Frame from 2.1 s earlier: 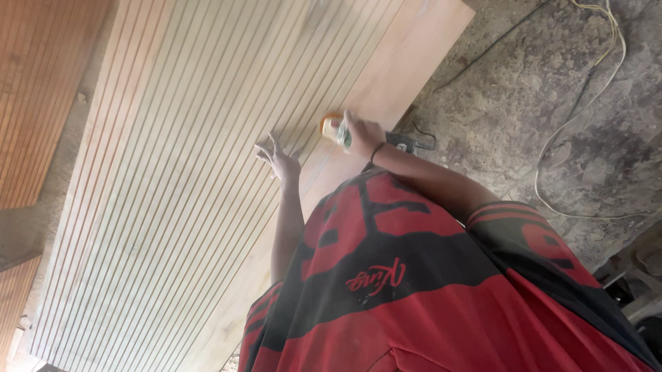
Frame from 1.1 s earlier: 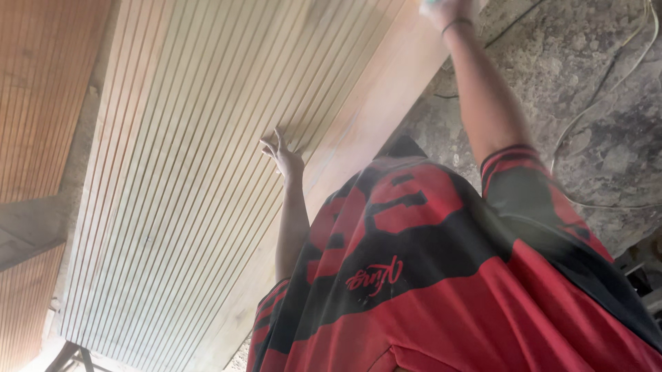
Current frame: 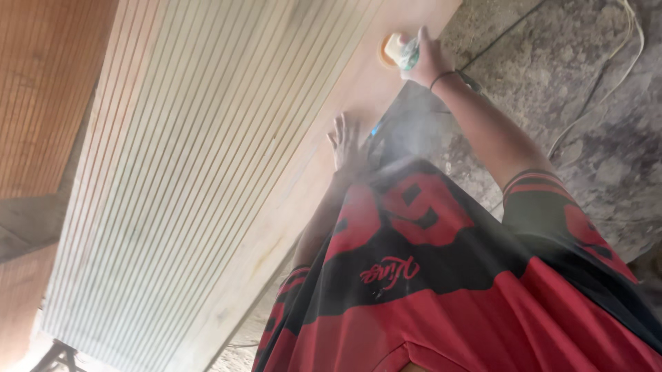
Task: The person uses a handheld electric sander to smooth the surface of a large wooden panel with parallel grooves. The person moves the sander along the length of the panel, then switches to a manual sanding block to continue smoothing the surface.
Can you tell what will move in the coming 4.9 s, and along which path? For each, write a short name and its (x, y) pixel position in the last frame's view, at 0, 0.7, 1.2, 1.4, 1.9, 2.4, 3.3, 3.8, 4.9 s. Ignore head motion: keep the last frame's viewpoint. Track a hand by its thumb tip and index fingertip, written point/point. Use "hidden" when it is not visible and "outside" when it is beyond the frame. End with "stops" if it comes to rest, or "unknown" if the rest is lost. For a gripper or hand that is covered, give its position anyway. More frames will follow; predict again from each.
handheld electric sander with orange disc: (408, 56) (406, 57) (304, 178) (271, 218) (266, 224) (313, 146) (251, 251) (279, 221) (294, 212)
left hand: (369, 144)/(361, 121) (359, 160)/(353, 145) (280, 238)/(266, 226) (256, 265)/(236, 258) (245, 277)/(221, 278) (243, 278)/(213, 276) (210, 280)/(199, 270) (260, 275)/(247, 257) (228, 266)/(214, 252)
right hand: (404, 70)/(421, 32) (389, 68)/(420, 28) (300, 187)/(308, 161) (270, 223)/(268, 201) (272, 232)/(265, 208) (311, 159)/(321, 129) (253, 257)/(257, 235) (279, 230)/(285, 206) (290, 217)/(310, 198)

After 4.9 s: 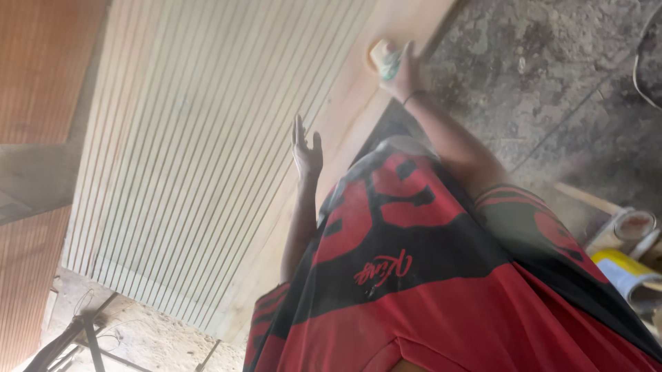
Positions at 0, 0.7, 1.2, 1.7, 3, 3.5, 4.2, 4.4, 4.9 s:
handheld electric sander with orange disc: (389, 66) (383, 102) outside (440, 6) hidden outside (333, 142) (306, 193) (284, 245)
left hand: (316, 134)/(297, 117) (348, 168)/(338, 144) (360, 149)/(347, 122) (355, 144)/(342, 120) (373, 111)/(361, 81) (370, 105)/(363, 78) (300, 229)/(291, 212) (276, 271)/(260, 261) (276, 266)/(256, 259)
right hand: (385, 74)/(413, 39) (381, 115)/(394, 80) (447, 0)/outside (427, 15)/outside unknown

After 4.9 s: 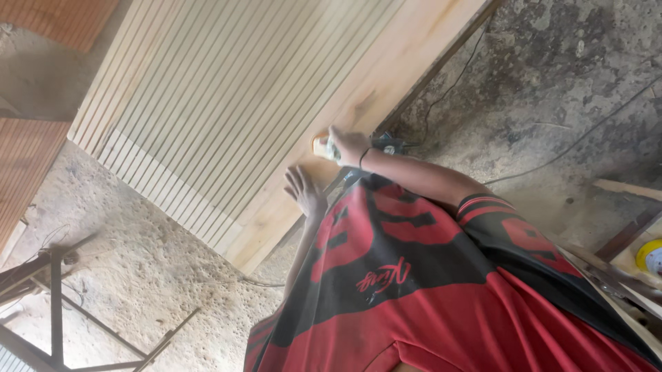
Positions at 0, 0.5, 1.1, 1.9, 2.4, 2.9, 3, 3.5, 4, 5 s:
handheld electric sander with orange disc: (333, 150) (400, 43) (360, 84) (359, 110) (429, 38) (377, 114) (358, 139) (364, 144) (427, 64) (339, 174)
left hand: (316, 176)/(295, 164) (341, 142)/(320, 122) (318, 152)/(304, 132) (322, 169)/(312, 147) (338, 147)/(328, 120) (315, 152)/(297, 130) (311, 158)/(293, 136) (327, 172)/(316, 149) (354, 152)/(343, 126) (306, 160)/(299, 139)
right hand: (337, 155)/(335, 127) (399, 56)/(416, 14) (357, 94)/(382, 64) (355, 122)/(372, 89) (420, 54)/(449, 23) (382, 103)/(385, 102) (360, 132)/(366, 124) (361, 153)/(372, 127) (417, 79)/(438, 53) (338, 180)/(346, 156)

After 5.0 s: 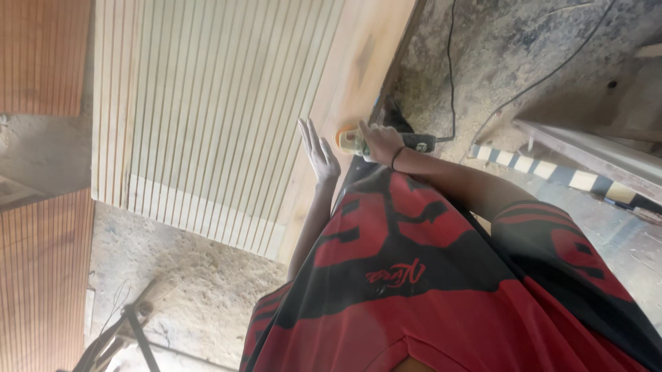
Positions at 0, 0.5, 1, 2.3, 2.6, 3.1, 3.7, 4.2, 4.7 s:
handheld electric sander with orange disc: (363, 142) (417, 30) hidden outside outside (344, 89) (301, 222) (296, 212) (325, 146)
left hand: (324, 138)/(310, 120) (354, 137)/(340, 115) (355, 126)/(341, 102) (358, 105)/(342, 84) (360, 99)/(345, 78) (334, 170)/(323, 153) (295, 285)/(284, 285) (328, 282)/(321, 278) (319, 282)/(313, 278)
right hand: (363, 148)/(363, 120) (412, 52)/(428, 5) (430, 2)/outside outside outside (334, 104)/(344, 56) (305, 230)/(294, 203) (302, 221)/(291, 193) (318, 159)/(332, 122)

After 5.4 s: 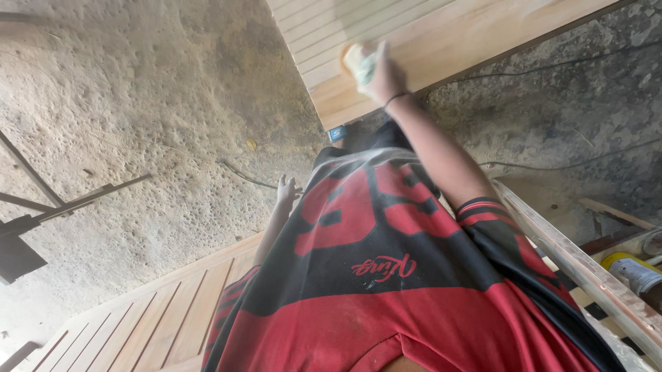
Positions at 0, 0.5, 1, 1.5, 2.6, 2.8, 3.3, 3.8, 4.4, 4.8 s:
handheld electric sander with orange disc: (365, 69) (496, 13) (362, 75) (379, 95) (340, 126) (371, 107) (474, 69) (363, 107) (422, 96) (502, 66)
left hand: (295, 172)/(285, 166) (295, 158)/(284, 152) (290, 136)/(274, 121) (332, 116)/(320, 86) (303, 121)/(278, 102) (322, 118)/(302, 95) (329, 119)/(313, 94) (298, 117)/(287, 95) (339, 123)/(328, 97) (359, 109)/(350, 78)
right hand: (359, 82)/(382, 43) (478, 21)/outside (357, 83)/(386, 48) (374, 106)/(391, 74) (341, 140)/(354, 97) (367, 120)/(387, 87) (456, 76)/(496, 55) (361, 115)/(381, 88) (409, 104)/(438, 83) (483, 71)/(527, 50)

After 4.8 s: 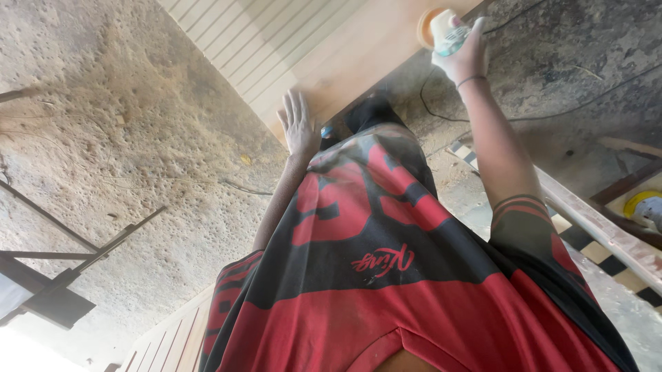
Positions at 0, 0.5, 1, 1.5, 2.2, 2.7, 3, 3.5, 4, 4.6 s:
handheld electric sander with orange disc: (450, 42) (456, 7) (305, 122) (384, 56) outside outside (363, 36) (284, 122) (389, 8) outside
left hand: (317, 120)/(299, 93) (340, 123)/(333, 97) (257, 138)/(231, 124) (318, 121)/(301, 99) (333, 79)/(313, 54) (356, 88)/(347, 62) (286, 115)/(266, 99) (247, 145)/(221, 138) (321, 81)/(294, 64) outside
right hand: (432, 53)/(472, 20) (439, 14)/outside (306, 128)/(311, 97) (375, 71)/(398, 33) outside outside (355, 46)/(384, 7) (290, 129)/(286, 92) (385, 28)/outside outside

